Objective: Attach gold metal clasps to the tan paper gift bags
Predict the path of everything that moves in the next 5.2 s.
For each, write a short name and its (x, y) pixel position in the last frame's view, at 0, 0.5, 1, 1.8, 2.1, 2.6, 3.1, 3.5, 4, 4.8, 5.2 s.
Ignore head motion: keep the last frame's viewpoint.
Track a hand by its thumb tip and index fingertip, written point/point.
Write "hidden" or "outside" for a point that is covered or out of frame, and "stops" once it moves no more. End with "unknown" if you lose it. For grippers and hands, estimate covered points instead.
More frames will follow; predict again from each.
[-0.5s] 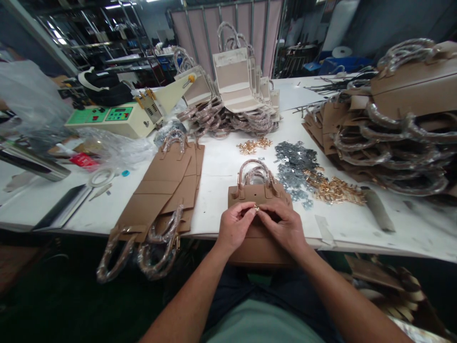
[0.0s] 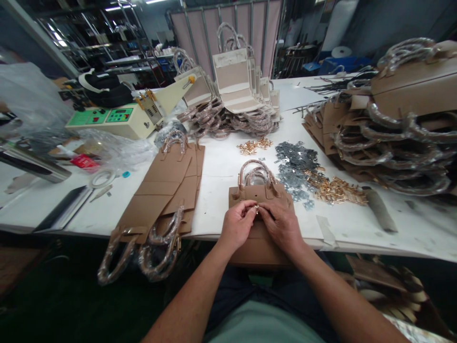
gold twist-lock clasp: (256, 209) (256, 208) (255, 207) (254, 208) (257, 208) (265, 208) (270, 198) (261, 192) (260, 194) (268, 198) (263, 195)
left hand: (257, 208)/(258, 204) (256, 208)/(257, 204) (255, 208)/(257, 203) (252, 207)/(248, 193) (251, 207)/(247, 194) (239, 211)/(224, 194) (248, 202)/(254, 197) (243, 200)/(251, 197) stops
right hand: (261, 209)/(255, 207) (260, 208)/(254, 209) (260, 206)/(254, 210) (257, 212)/(251, 205) (260, 211)/(257, 209) (267, 207)/(265, 205) (271, 198)/(268, 197) (266, 195)/(257, 193) (263, 196)/(255, 195) (268, 202)/(266, 204) (266, 199)/(260, 200)

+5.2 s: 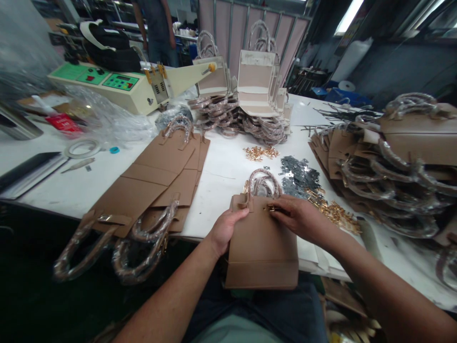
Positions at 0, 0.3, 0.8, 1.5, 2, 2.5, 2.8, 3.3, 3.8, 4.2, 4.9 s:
tan gift bag with cream lining: (261, 241) (261, 241) (260, 243) (260, 242) (260, 242) (261, 243) (261, 244) (262, 246) (265, 251) (275, 262) (279, 261)
gold twist-lock clasp: (271, 208) (268, 207) (269, 209) (266, 209) (263, 208) (264, 210) (264, 209) (262, 209) (269, 214) (274, 211) (269, 215)
left hand: (249, 211)/(255, 210) (249, 211)/(256, 208) (251, 212)/(257, 209) (249, 212)/(256, 208) (249, 212)/(256, 209) (250, 213)/(256, 210) (252, 213)/(257, 212) (253, 214)/(257, 213) (251, 215)/(258, 213) (263, 217)/(255, 206) (260, 211)/(245, 216)
right hand: (274, 212)/(266, 212) (272, 212)/(264, 208) (272, 212)/(268, 211) (270, 212)/(269, 212) (267, 213)/(264, 210) (265, 214)/(262, 212) (265, 214)/(262, 215) (263, 214)/(261, 216) (276, 212)/(268, 196) (278, 220)/(271, 203) (316, 214)/(313, 213)

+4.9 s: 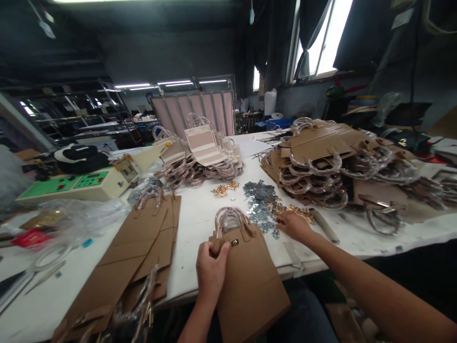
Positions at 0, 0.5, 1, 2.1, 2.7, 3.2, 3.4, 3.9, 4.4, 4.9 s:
tan gift bag with cream lining: (248, 278) (246, 275) (245, 279) (240, 293) (245, 296) (235, 276) (237, 272) (245, 270) (248, 275) (246, 272)
small gold metal clip: hidden (276, 215) (232, 254) (229, 259) (229, 259) (225, 253) (221, 250) (219, 241) hidden hidden
left hand: (226, 242)/(217, 252) (209, 239)/(210, 238) (212, 239)/(214, 236) (215, 256)/(219, 250) (222, 257)/(224, 254) (216, 254)/(221, 249) (214, 251)/(218, 247) (220, 243)/(217, 238) (220, 240)/(213, 226) (251, 226)/(251, 225)
right hand: (279, 223)/(279, 223) (282, 220)/(279, 220) (235, 257)/(235, 255) (232, 263)/(228, 249) (232, 263)/(230, 258) (224, 256)/(224, 250) (220, 255)/(217, 253) (285, 226)/(282, 221) (284, 220)/(284, 224) (280, 240)/(277, 241)

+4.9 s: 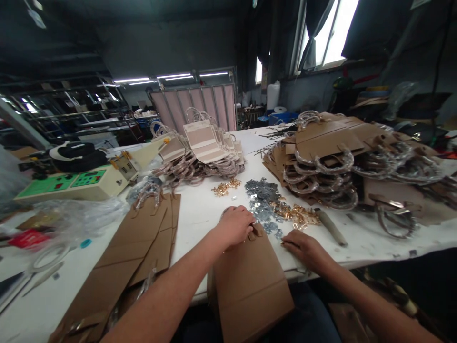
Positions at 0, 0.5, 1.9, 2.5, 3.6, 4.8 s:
tan gift bag with cream lining: (248, 278) (247, 276) (257, 276) (257, 279) (258, 282) (250, 277)
small gold metal clip: (283, 242) (254, 248) (269, 229) (268, 233) (269, 237) (265, 238)
left hand: (253, 228)/(254, 227) (253, 229)/(254, 227) (261, 241)/(258, 222) (262, 241)/(257, 227) (260, 239)/(260, 235) (257, 239)/(257, 243)
right hand: (285, 243)/(281, 244) (256, 248)/(253, 252) (272, 231)/(266, 223) (271, 237)/(266, 231) (272, 240)/(267, 238) (266, 241)/(262, 226)

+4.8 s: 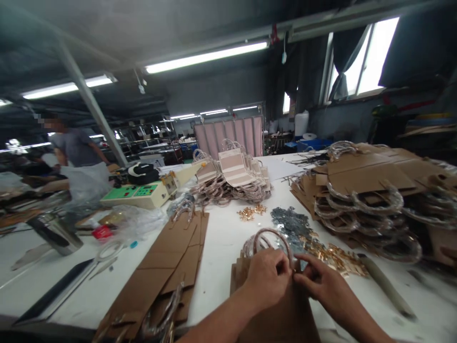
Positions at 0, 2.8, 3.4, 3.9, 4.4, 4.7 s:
tan gift bag with cream lining: (277, 310) (237, 177) stops
tan gift bag with white mark: hidden (274, 309) (274, 309) (274, 309) (268, 317) (274, 313)
right hand: (295, 275)/(291, 257) (232, 191)/(234, 185) (279, 293)/(271, 273) (281, 293)/(273, 276) (318, 277)/(314, 267) (332, 266)/(334, 266)

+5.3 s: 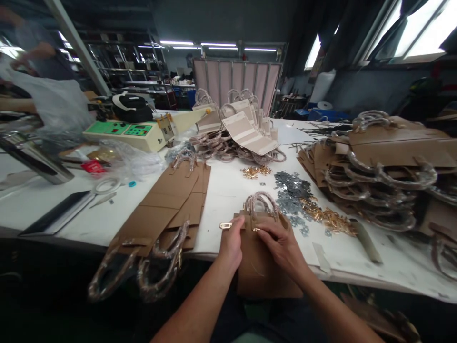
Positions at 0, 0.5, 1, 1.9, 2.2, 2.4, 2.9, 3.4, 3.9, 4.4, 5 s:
tan gift bag with white mark: (267, 255) (268, 259) (267, 259) (271, 260) (273, 262) (271, 263) (261, 255) (261, 254) (266, 251) (262, 256) (255, 243)
small gold metal clip: (256, 230) (252, 235) (251, 232) (248, 228) (248, 229) (246, 226) (250, 229) (252, 223) hidden hidden hidden
left hand: (245, 216)/(245, 219) (243, 220)/(244, 222) (242, 220)/(243, 222) (243, 223)/(245, 221) (243, 223)/(245, 220) (243, 223)/(246, 222) (243, 222)/(245, 221) (251, 216)/(244, 213) (267, 221)/(258, 202) (288, 228)/(294, 220) (293, 226)/(293, 226)
right hand: (262, 231)/(258, 228) (251, 237)/(250, 234) (251, 233)/(252, 231) (249, 230)/(248, 230) (249, 230)/(248, 232) (248, 229)/(247, 231) (249, 226)/(254, 232) (330, 226)/(329, 224) (333, 224)/(332, 224) (339, 219)/(337, 225) (281, 240)/(279, 240)

